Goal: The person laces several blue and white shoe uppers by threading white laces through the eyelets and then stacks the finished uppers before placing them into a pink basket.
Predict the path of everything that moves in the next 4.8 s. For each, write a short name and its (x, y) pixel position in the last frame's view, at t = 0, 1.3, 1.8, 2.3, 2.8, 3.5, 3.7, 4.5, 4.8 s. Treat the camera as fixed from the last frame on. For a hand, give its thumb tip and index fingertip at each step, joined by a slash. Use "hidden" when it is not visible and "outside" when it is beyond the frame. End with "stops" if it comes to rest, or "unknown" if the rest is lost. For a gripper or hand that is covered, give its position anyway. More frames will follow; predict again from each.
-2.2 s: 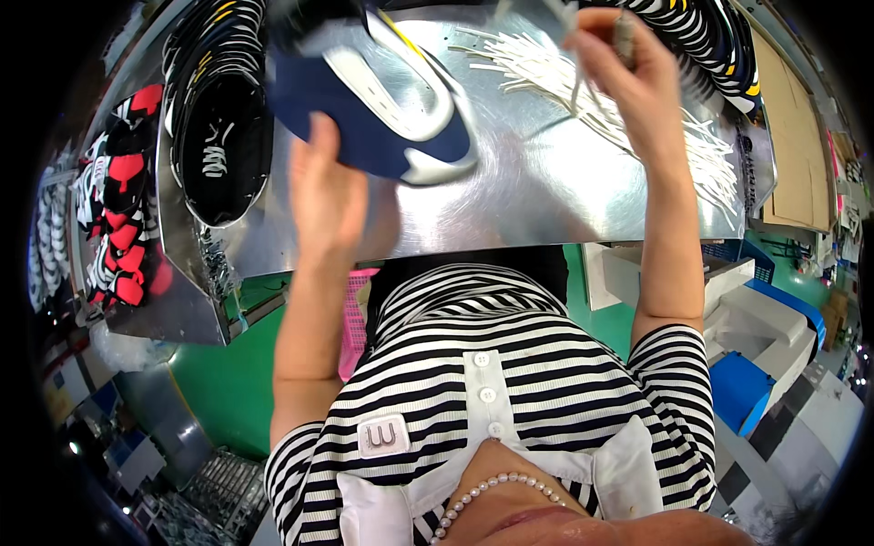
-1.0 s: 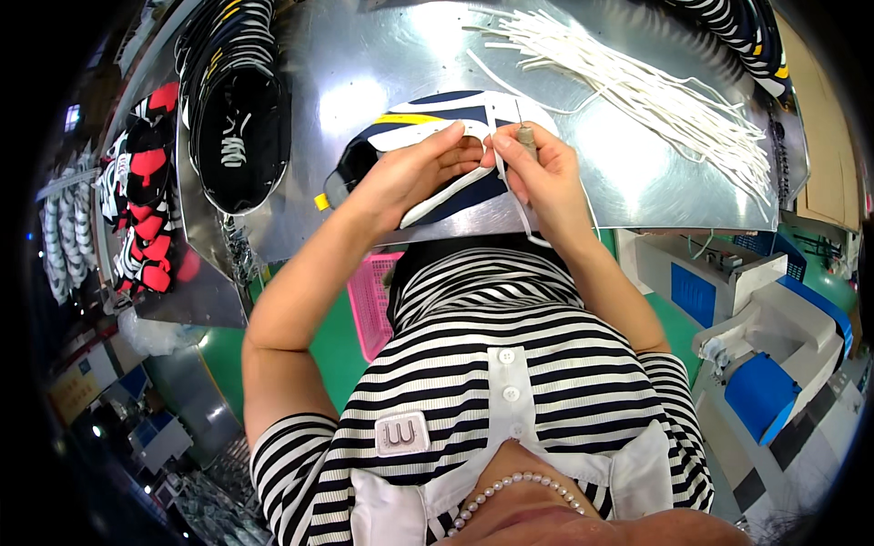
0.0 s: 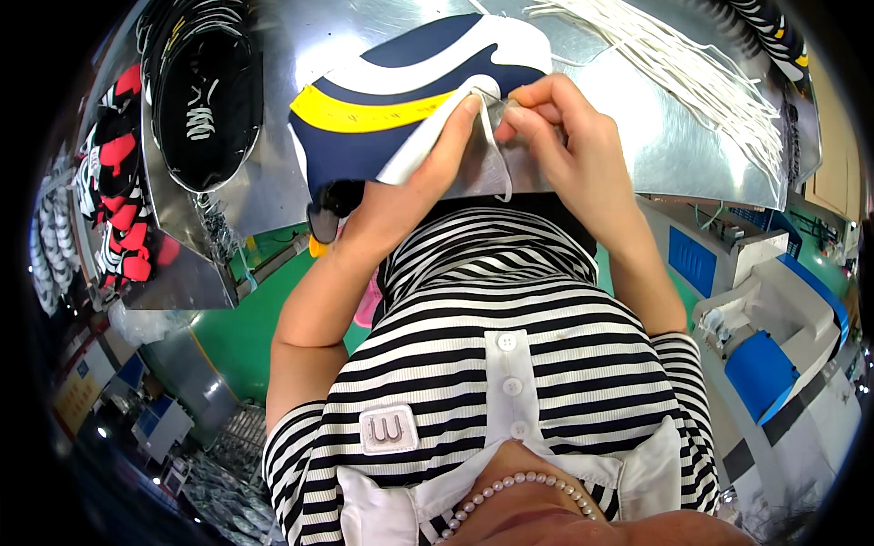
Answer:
navy and white shoe upper with yellow stripe: (410, 109) (397, 57) (433, 93) (427, 91) (436, 95) (431, 101) (427, 97) (433, 66) (424, 82)
white shoelace: (492, 143) (472, 98) (514, 127) (490, 89) (482, 85) (468, 70) (477, 72) (480, 144) (476, 154)
lacing awl with taped handle: (516, 112) (522, 164) (567, 120) (520, 37) (533, 128) (512, 130) (506, 131) (597, 75) (575, 85)
left hand: (478, 103)/(479, 95) (418, 93)/(405, 71) (454, 134)/(445, 116) (481, 100)/(462, 93) (473, 85)/(453, 82) (459, 120)/(465, 94) (447, 131)/(467, 115) (463, 97)/(457, 86) (468, 111)/(459, 116)
right hand: (507, 116)/(518, 109) (490, 176)/(512, 178) (523, 131)/(518, 117) (480, 38)/(486, 41) (516, 125)/(523, 121) (473, 114)/(483, 99) (505, 142)/(512, 121) (543, 83)/(564, 52) (519, 95)/(548, 68)

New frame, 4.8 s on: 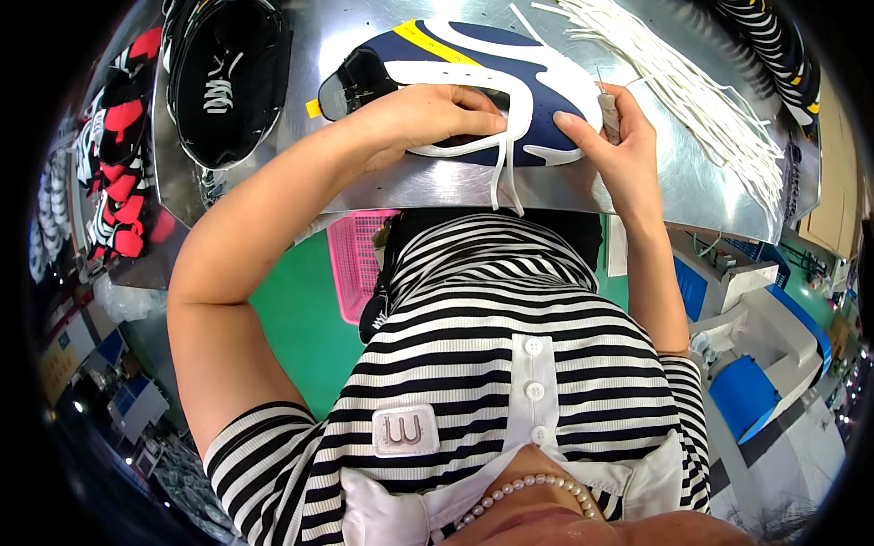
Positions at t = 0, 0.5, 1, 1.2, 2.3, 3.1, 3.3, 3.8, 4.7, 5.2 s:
navy and white shoe upper with yellow stripe: (464, 89) (478, 96) (490, 111) (517, 129) (518, 120) (517, 118) (516, 116) (515, 118) (513, 122) (500, 137)
white shoelace: (505, 167) (515, 163) (512, 164) (423, 87) (570, 142) (562, 148) (560, 146) (559, 146) (558, 149) (527, 138)
lacing awl with taped handle: (609, 115) (609, 122) (609, 140) (649, 152) (600, 114) (598, 136) (595, 133) (595, 139) hidden hidden
left hand: (506, 125)/(491, 127) (499, 104)/(497, 101) (417, 77)/(415, 70) (230, 81)/(228, 76) (566, 88)/(547, 132) (543, 106)/(527, 105) (535, 106)/(525, 104) (533, 107)/(524, 106) (544, 123)/(533, 98) (349, 288)/(277, 227)
right hand: (557, 117)/(583, 93) (574, 119)/(577, 113) (577, 137)/(575, 128) (623, 142)/(613, 138) (573, 110)/(579, 85) (578, 121)/(580, 123) (576, 119)/(576, 123) (578, 123)/(576, 130) (575, 84)/(566, 81) (569, 78)/(568, 74)

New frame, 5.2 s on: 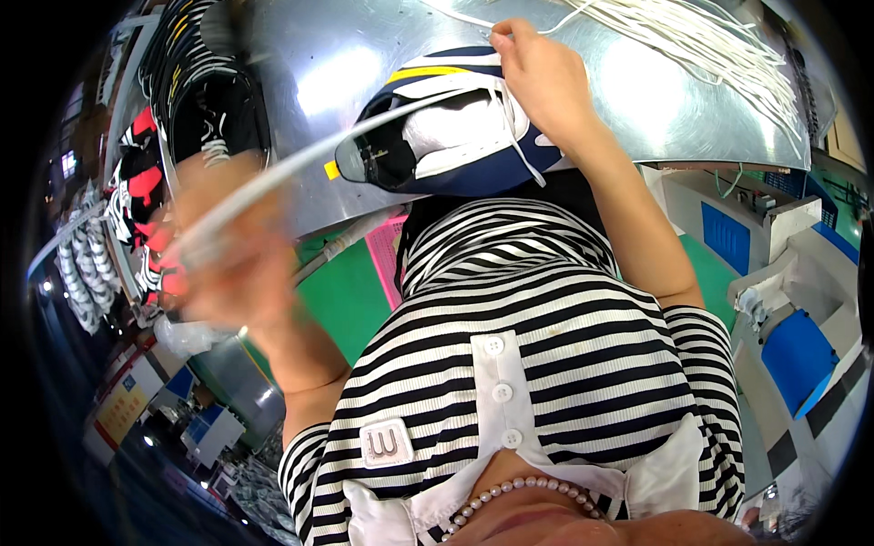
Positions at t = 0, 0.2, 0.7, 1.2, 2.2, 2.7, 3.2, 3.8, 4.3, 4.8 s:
navy and white shoe upper with yellow stripe: (453, 120) (449, 120) (455, 118) (456, 113) (439, 144) (433, 137) (435, 133) (429, 123) (440, 115) (469, 89)
white shoelace: (376, 123) (502, 128) (498, 114) (491, 107) (478, 140) (476, 137) (477, 134) (480, 125) (488, 115) (520, 140)
lacing awl with taped handle: hidden hidden (523, 157) (513, 132) (490, 79) (488, 106) (487, 108) (519, 101) (573, 89) (537, 175)
left hand: (239, 289)/(198, 259) (474, 169)/(463, 163) (480, 144)/(457, 130) (498, 164)/(486, 144) (480, 172)/(417, 96) (442, 124)/(416, 102) (441, 124)/(414, 99) (432, 108)/(413, 83) (482, 160)/(461, 113) (489, 133)/(476, 107)
right hand: (496, 39)/(501, 35) (501, 37)/(501, 28) (520, 158)/(522, 151) (487, 140)/(503, 132) (456, 97)/(453, 92) (477, 113)/(481, 97) (474, 117)/(482, 107) (509, 110)/(514, 99) (547, 91)/(543, 101) (518, 197)/(517, 202)

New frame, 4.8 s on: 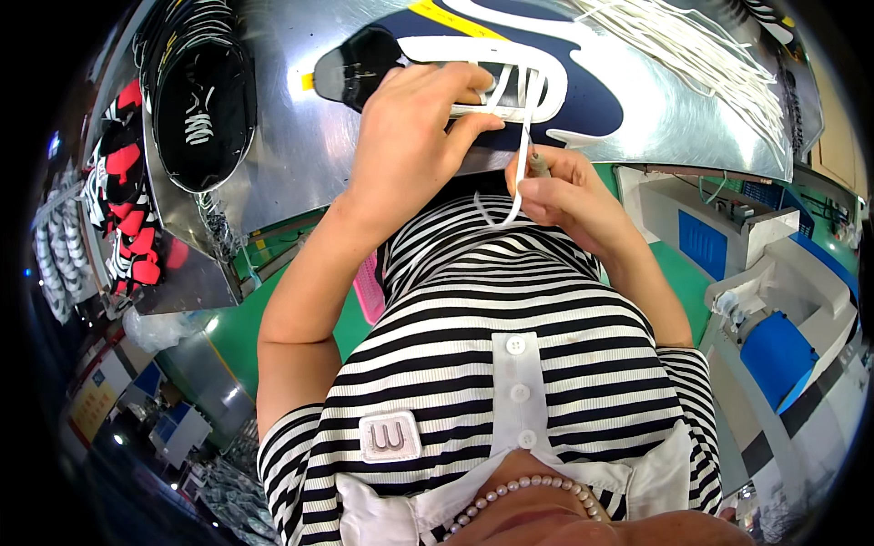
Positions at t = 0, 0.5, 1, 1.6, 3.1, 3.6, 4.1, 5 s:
navy and white shoe upper with yellow stripe: (478, 75) (468, 90) (463, 83) (465, 86) (440, 102) (430, 102) stops
white shoelace: (524, 130) (525, 83) (522, 75) (515, 77) (489, 101) (464, 98) (483, 98) (460, 114)
lacing awl with taped handle: (538, 165) (570, 58) (564, 121) (542, 138) (550, 51) (505, 50) (507, 67) (513, 71)
left hand: (493, 121)/(482, 94) (490, 126)/(483, 101) (496, 120)/(485, 98) (501, 126)/(483, 103) (468, 138)/(464, 105) (430, 69)/(426, 54) (458, 88)/(428, 55) (435, 95)/(430, 65)
right hand: (518, 185)/(516, 191) (540, 56)/(534, 57) (551, 122)/(560, 115) (529, 136)/(541, 134) (511, 64)/(503, 54) (473, 81)/(472, 85) (498, 70)/(500, 63) (478, 100)/(485, 87)

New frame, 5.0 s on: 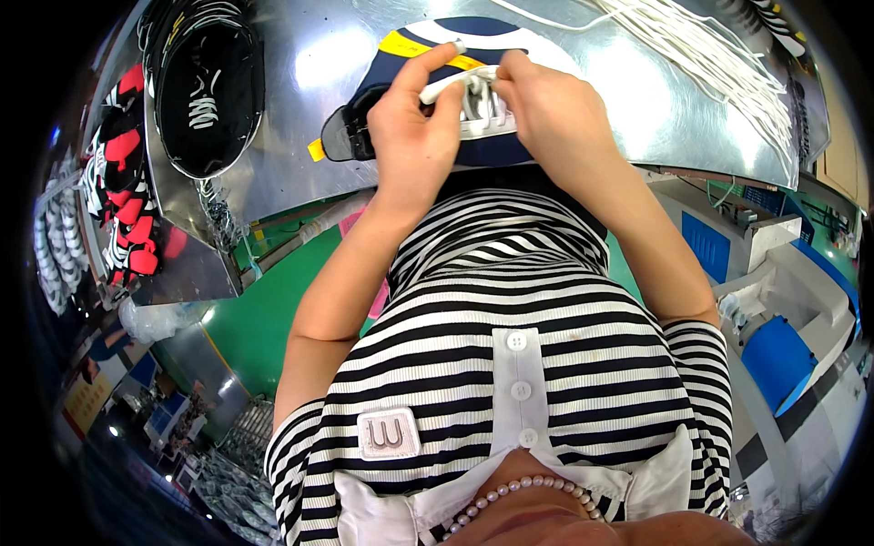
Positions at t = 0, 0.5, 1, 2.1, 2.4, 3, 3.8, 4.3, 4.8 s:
navy and white shoe upper with yellow stripe: (457, 93) (463, 93) (461, 88) (457, 85) (455, 86) (454, 78) (459, 100) (407, 127) (206, 128)
white shoelace: (483, 104) (506, 96) (491, 85) (483, 83) (475, 73) (489, 73) (500, 94) (465, 93) (205, 129)
white shoelace: (571, 29) (571, 29) (571, 29) (571, 29) (571, 29) (571, 29) (571, 29) (571, 29) outside
lacing awl with taped handle: (541, 65) (544, 67) (537, 80) (537, 91) (522, 85) (523, 120) (546, 39) (503, 36) (503, 8)
left hand: (460, 83)/(457, 52) (474, 81)/(444, 36) (477, 99)/(470, 54) (459, 118)/(448, 96) (469, 115)/(454, 96) (478, 119)/(466, 97) (444, 150)/(439, 124) (298, 175)/(342, 139) (226, 42)/(200, 80)
right hand: (502, 91)/(510, 79) (523, 67)/(527, 53) (514, 85)/(504, 60) (491, 96)/(494, 102) (481, 81)/(487, 77) (508, 120)/(519, 120) (522, 37)/(531, 24) (471, 36)/(471, 33) (491, 16)/(500, 5)

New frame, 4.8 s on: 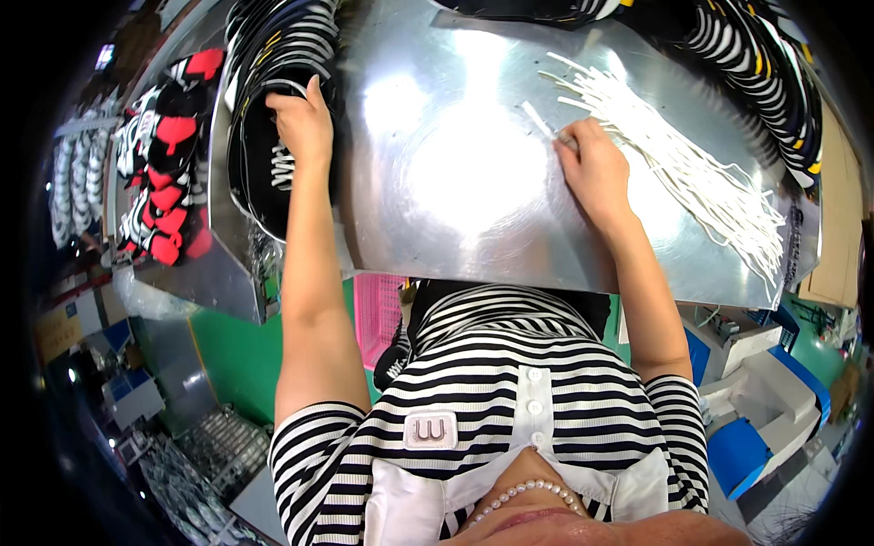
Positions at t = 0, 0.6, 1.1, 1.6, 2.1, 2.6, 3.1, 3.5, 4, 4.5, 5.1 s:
navy and white shoe upper with yellow stripe: (280, 161) (300, 144) stops
navy and white shoe upper with yellow stripe: (526, 8) outside (512, 176) (492, 212) (522, 189) (525, 184) (510, 191) (515, 192) (508, 183) (498, 137) (504, 194)
white shoelace: (281, 164) (301, 146) stops
white shoelace: (560, 136) (621, 227) (622, 271) (557, 235) (583, 247) (574, 251) (565, 252) (563, 250) (574, 252) (563, 200) (580, 236)
lacing awl with taped handle: (568, 141) (564, 257) (674, 349) (576, 215) (606, 227) (593, 237) (590, 224) (585, 224) (647, 181) (581, 300) (620, 209)
left hand: (318, 79)/(281, 104) outside (581, 265)/(607, 230) (519, 193)/(485, 186) (554, 188)/(569, 200) (565, 205)/(565, 201) (558, 216)/(559, 204) (536, 209)/(542, 204) (532, 238)/(529, 216) (514, 170)/(510, 146) (529, 227)/(525, 205)
right hand: (557, 146)/(567, 137) (543, 264)/(543, 254) (643, 387)/(635, 367) (554, 210)/(550, 209) (580, 214)/(573, 213) (566, 234)/(570, 230) (585, 232)/(591, 225) (589, 232)/(604, 218) (616, 181)/(624, 172) (569, 306)/(587, 309) (583, 209)/(579, 202)

